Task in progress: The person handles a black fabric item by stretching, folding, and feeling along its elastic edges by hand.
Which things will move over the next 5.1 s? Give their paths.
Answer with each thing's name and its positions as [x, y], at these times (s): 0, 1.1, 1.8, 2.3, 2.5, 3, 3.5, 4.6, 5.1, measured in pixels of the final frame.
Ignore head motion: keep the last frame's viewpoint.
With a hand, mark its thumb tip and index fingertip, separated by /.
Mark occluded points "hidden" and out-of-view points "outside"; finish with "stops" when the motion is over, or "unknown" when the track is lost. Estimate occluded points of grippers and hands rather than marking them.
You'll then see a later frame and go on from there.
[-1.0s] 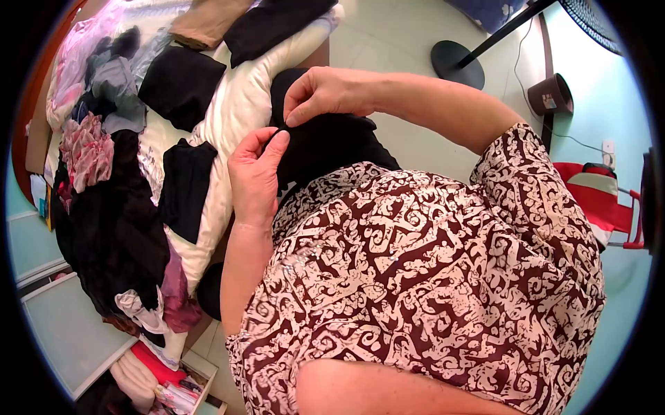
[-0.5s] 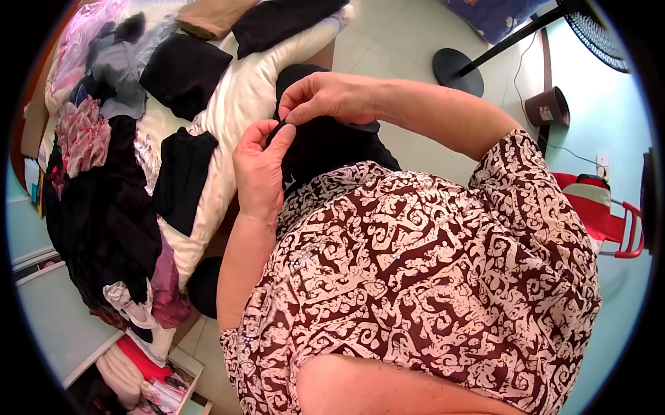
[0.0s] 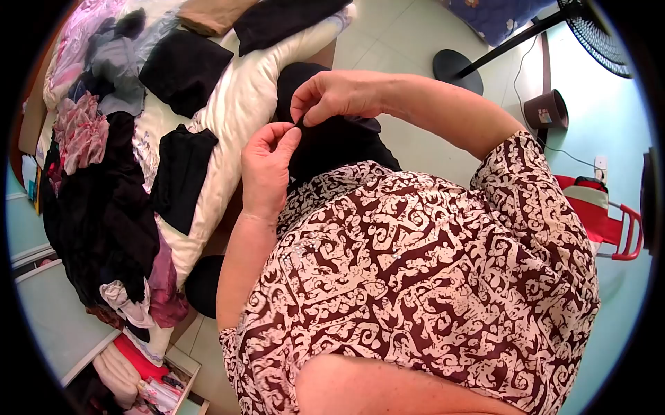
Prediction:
left hand: [297, 128]/[296, 127] [312, 136]/[307, 140] [312, 134]/[304, 145] [314, 137]/[299, 149] [309, 146]/[304, 145] [314, 140]/[306, 139] [317, 143]/[313, 141] [310, 145]/[291, 159] [303, 136]/[296, 147]
right hand: [307, 130]/[302, 126] [319, 138]/[315, 138] [315, 138]/[312, 139] [316, 144]/[315, 143] [324, 137]/[318, 138] [310, 144]/[323, 141] [293, 143]/[328, 134] [302, 149]/[303, 149] [307, 136]/[306, 132]

